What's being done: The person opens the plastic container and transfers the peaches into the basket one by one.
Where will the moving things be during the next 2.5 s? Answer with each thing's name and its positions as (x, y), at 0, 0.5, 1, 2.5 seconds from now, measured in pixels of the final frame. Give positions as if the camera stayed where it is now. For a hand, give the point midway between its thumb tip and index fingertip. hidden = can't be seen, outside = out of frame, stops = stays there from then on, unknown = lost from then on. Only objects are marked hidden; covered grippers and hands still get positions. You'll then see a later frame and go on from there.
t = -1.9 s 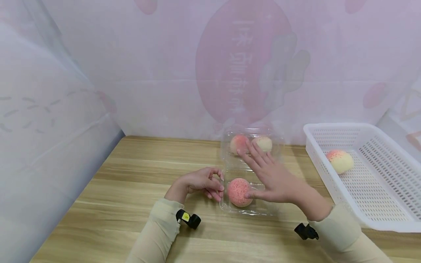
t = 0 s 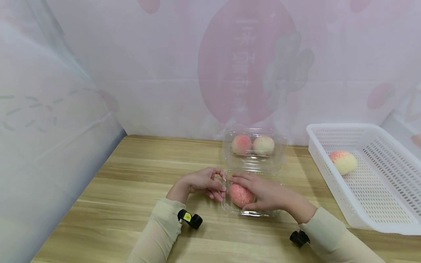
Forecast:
pink speckled peach: (241, 194) (242, 194) (241, 193) (248, 179)
clear plastic clamshell container: (251, 181) (252, 182) (251, 182) (229, 174)
left hand: (219, 185) (220, 185) (225, 173) (204, 164)
right hand: (229, 193) (229, 195) (229, 195) (237, 181)

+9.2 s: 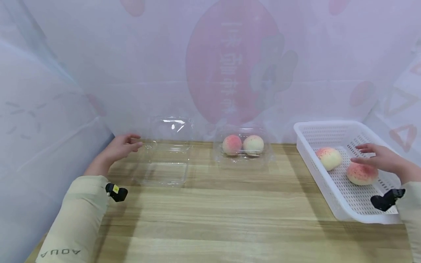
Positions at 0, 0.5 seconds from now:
left hand: (138, 140) (152, 130)
right hand: (348, 153) (353, 124)

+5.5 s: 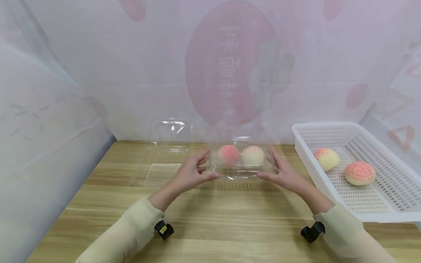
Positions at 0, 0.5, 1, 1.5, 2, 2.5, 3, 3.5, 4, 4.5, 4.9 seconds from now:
clear plastic clamshell container with two peaches: (241, 158) (243, 169) (244, 176) (244, 178) (244, 180) stops
left hand: (209, 161) (210, 174) (210, 181) (210, 183) (210, 186) (210, 187) (209, 187) (207, 185) (200, 173) (203, 176) (203, 177)
right hand: (258, 157) (261, 171) (262, 177) (263, 180) (263, 184) (263, 185) (263, 185) (263, 184) (249, 175) (217, 184) (213, 188)

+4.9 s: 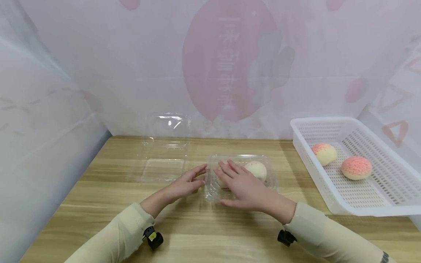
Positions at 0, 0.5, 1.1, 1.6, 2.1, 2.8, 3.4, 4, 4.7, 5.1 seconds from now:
left hand: (201, 172) (204, 177) (204, 179) (204, 179) (204, 179) (204, 179) (205, 182) (206, 178) unknown
right hand: (211, 184) (211, 186) (210, 188) (210, 189) (210, 189) (210, 186) (210, 188) (240, 186) (255, 186) (257, 185)

